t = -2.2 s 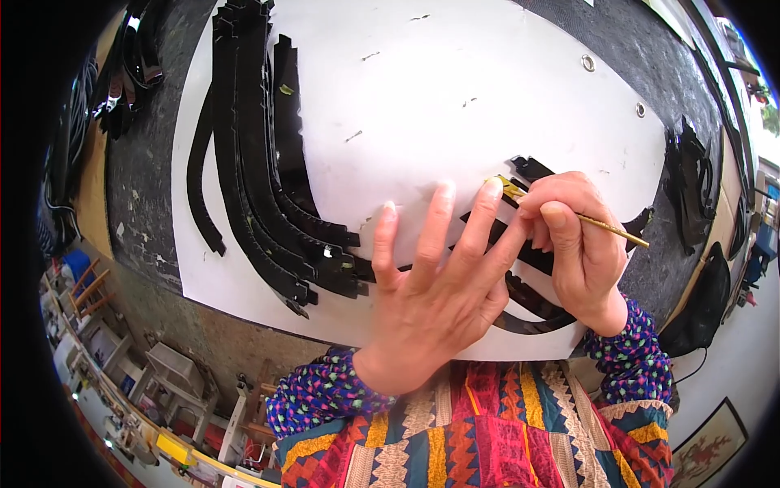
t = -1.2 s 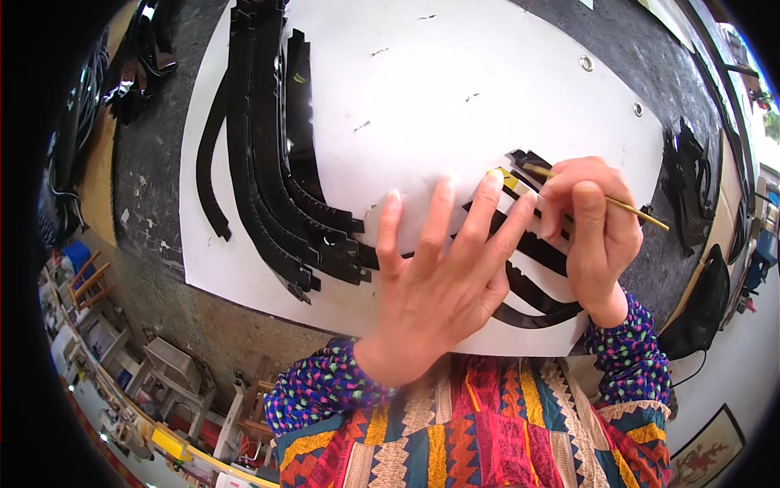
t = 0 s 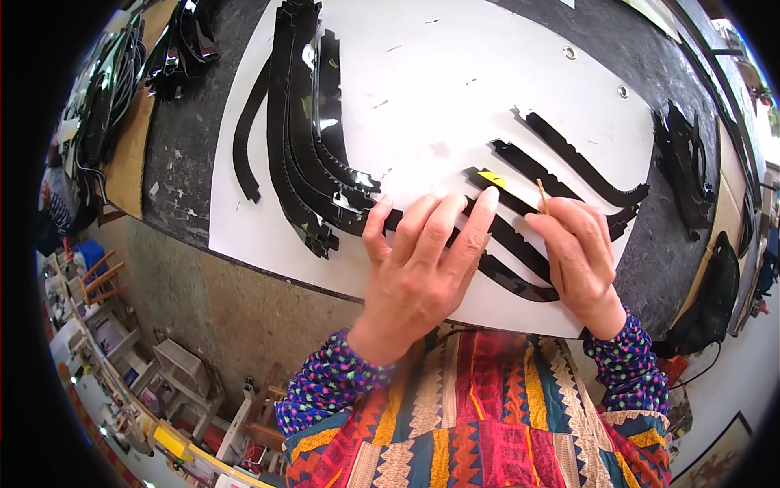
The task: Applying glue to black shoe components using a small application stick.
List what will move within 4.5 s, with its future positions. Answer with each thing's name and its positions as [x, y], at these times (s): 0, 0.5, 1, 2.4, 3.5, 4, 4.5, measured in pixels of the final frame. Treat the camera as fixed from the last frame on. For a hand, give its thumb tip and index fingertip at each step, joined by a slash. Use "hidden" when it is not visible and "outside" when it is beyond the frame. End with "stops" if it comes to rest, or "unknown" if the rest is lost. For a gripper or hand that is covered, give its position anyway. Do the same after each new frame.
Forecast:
thin gold application stick: [548, 220] [533, 219] [534, 221] [532, 223] [541, 226] [544, 248] [546, 253]
yellow and cream template strip: [517, 193] [502, 200] [499, 200] [497, 201] [506, 205] stops
curved glossy black shoe strip: [526, 210] [513, 211] [507, 211] [506, 212] [518, 220] stops
left hand: [471, 239]/[482, 198] [465, 242]/[474, 196] [461, 245]/[471, 197] [457, 247]/[469, 196] [452, 248]/[488, 206] [450, 250]/[490, 208] [447, 251]/[489, 209]
right hand: [541, 235]/[533, 212] [532, 240]/[522, 216] [530, 240]/[520, 219] [526, 246]/[519, 218] [532, 240]/[529, 220] [531, 245]/[529, 224] [530, 249]/[530, 231]

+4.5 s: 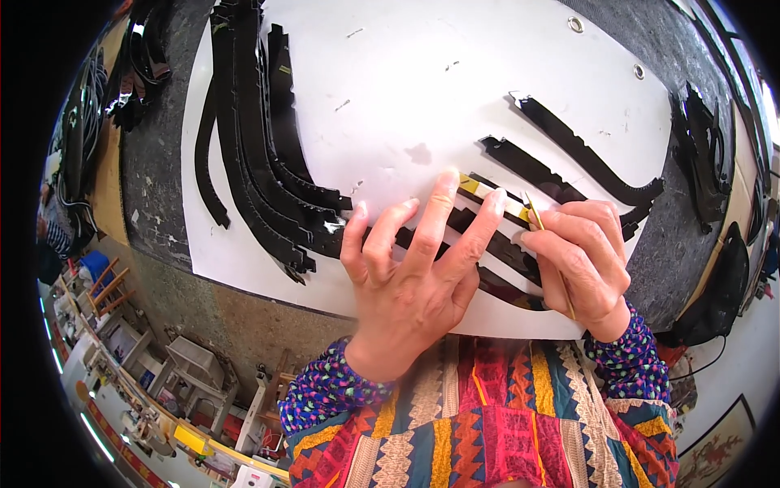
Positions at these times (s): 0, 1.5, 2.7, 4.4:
thin gold application stick: [551, 254] [559, 249] [555, 230] [549, 227]
yellow and cream template strip: [507, 204] [501, 189] [500, 196] [497, 195]
left hand: [443, 251]/[488, 206] [456, 240]/[498, 199] [460, 254]/[500, 213] [460, 251]/[492, 205]
right hand: [534, 247]/[534, 231] [546, 236]/[536, 225] [532, 217]/[527, 199] [525, 214]/[525, 197]

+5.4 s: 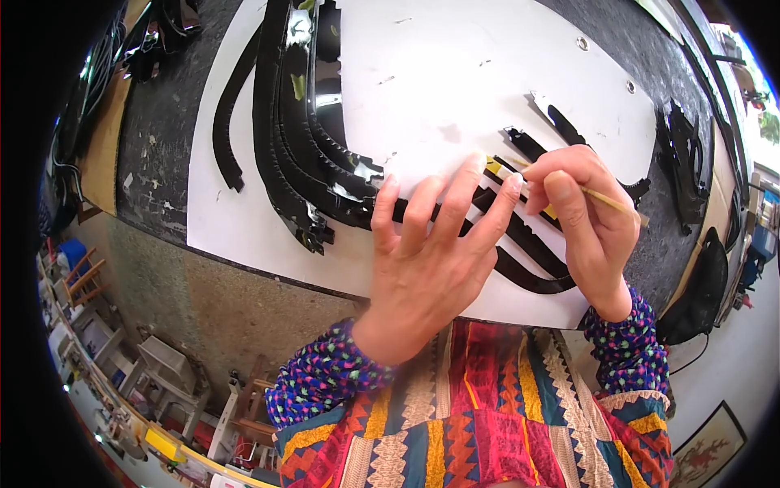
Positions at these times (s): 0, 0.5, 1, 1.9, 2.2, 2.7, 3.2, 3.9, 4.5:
thin gold application stick: [585, 192] [567, 170] [590, 199] [560, 205] [577, 233] [554, 244] stops
yellow and cream template strip: [514, 179] [507, 175] [524, 185] [513, 175] [518, 206] stops
curved glossy black shoe strip: [548, 218] [548, 218] [548, 218] [553, 191] stops
curved glossy black shoe strip: [535, 246] [535, 246] [535, 246] [535, 246] [535, 246] [529, 226] [526, 223] [524, 222] [539, 225]
left hand: [464, 229]/[506, 188] [469, 230]/[504, 194] [466, 227]/[507, 183] [458, 233]/[487, 197] [461, 240]/[480, 201] [460, 239]/[489, 196] stops
right hand: [538, 178]/[531, 168] [524, 160]/[514, 161] [544, 181]/[543, 167] [539, 188]/[545, 177] [548, 220]/[560, 206] [535, 228]/[542, 214] [528, 232]/[540, 214] stops

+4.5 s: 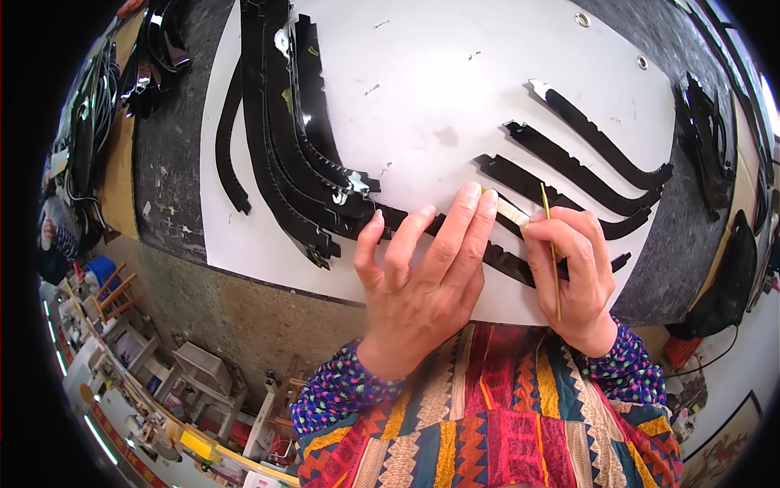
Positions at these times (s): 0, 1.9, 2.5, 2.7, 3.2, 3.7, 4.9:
thin gold application stick: [553, 251] [565, 250] [571, 210] [574, 217] [562, 252] hidden [560, 261]
left hand: [461, 251]/[483, 203] [456, 236]/[495, 200] [470, 249]/[494, 204] [458, 249]/[494, 210] [467, 250]/[490, 207] [459, 248]/[493, 214] unknown
right hand: [530, 232]/[539, 220] [546, 237]/[550, 222] [536, 200]/[519, 191] [539, 211]/[526, 200] [539, 238]/[543, 225] unknown

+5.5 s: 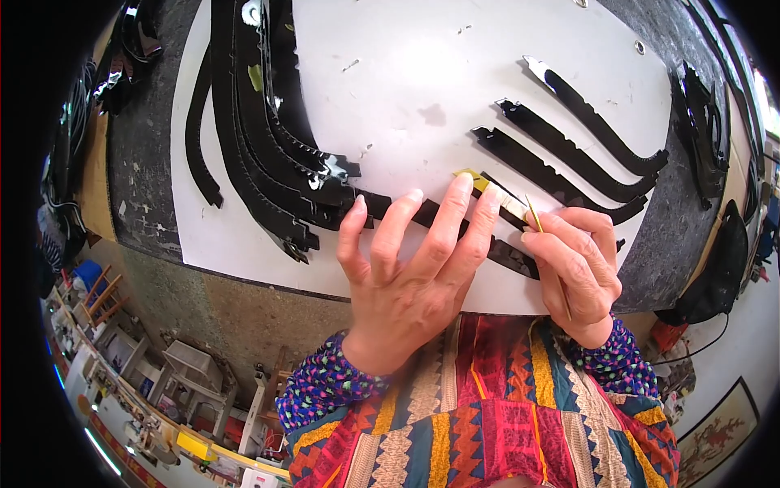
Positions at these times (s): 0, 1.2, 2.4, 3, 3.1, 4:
right hand: [536, 256]/[531, 231] [536, 253]/[528, 230] [531, 240]/[526, 227] [535, 245]/[526, 228] stops

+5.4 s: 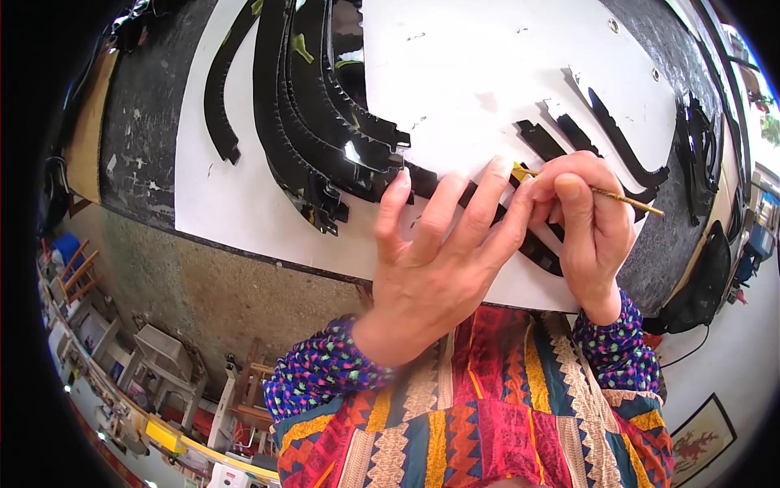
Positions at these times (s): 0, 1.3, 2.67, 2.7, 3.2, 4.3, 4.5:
thin gold application stick: [594, 190] [592, 227] [551, 242] stops
yellow and cream template strip: [525, 178] [545, 182] [496, 209] stops
curved glossy black shoe strip: [557, 229] [562, 189] [555, 190] stops
curved glossy black shoe strip: [534, 249] [534, 249] [518, 233] stops
left hand: [483, 227]/[514, 198] [441, 236]/[459, 202] [435, 232]/[453, 209] [441, 236]/[459, 210] [429, 234]/[462, 201] stops
right hand: [553, 177]/[542, 170] [568, 202]/[584, 197] [525, 225]/[529, 216] stops

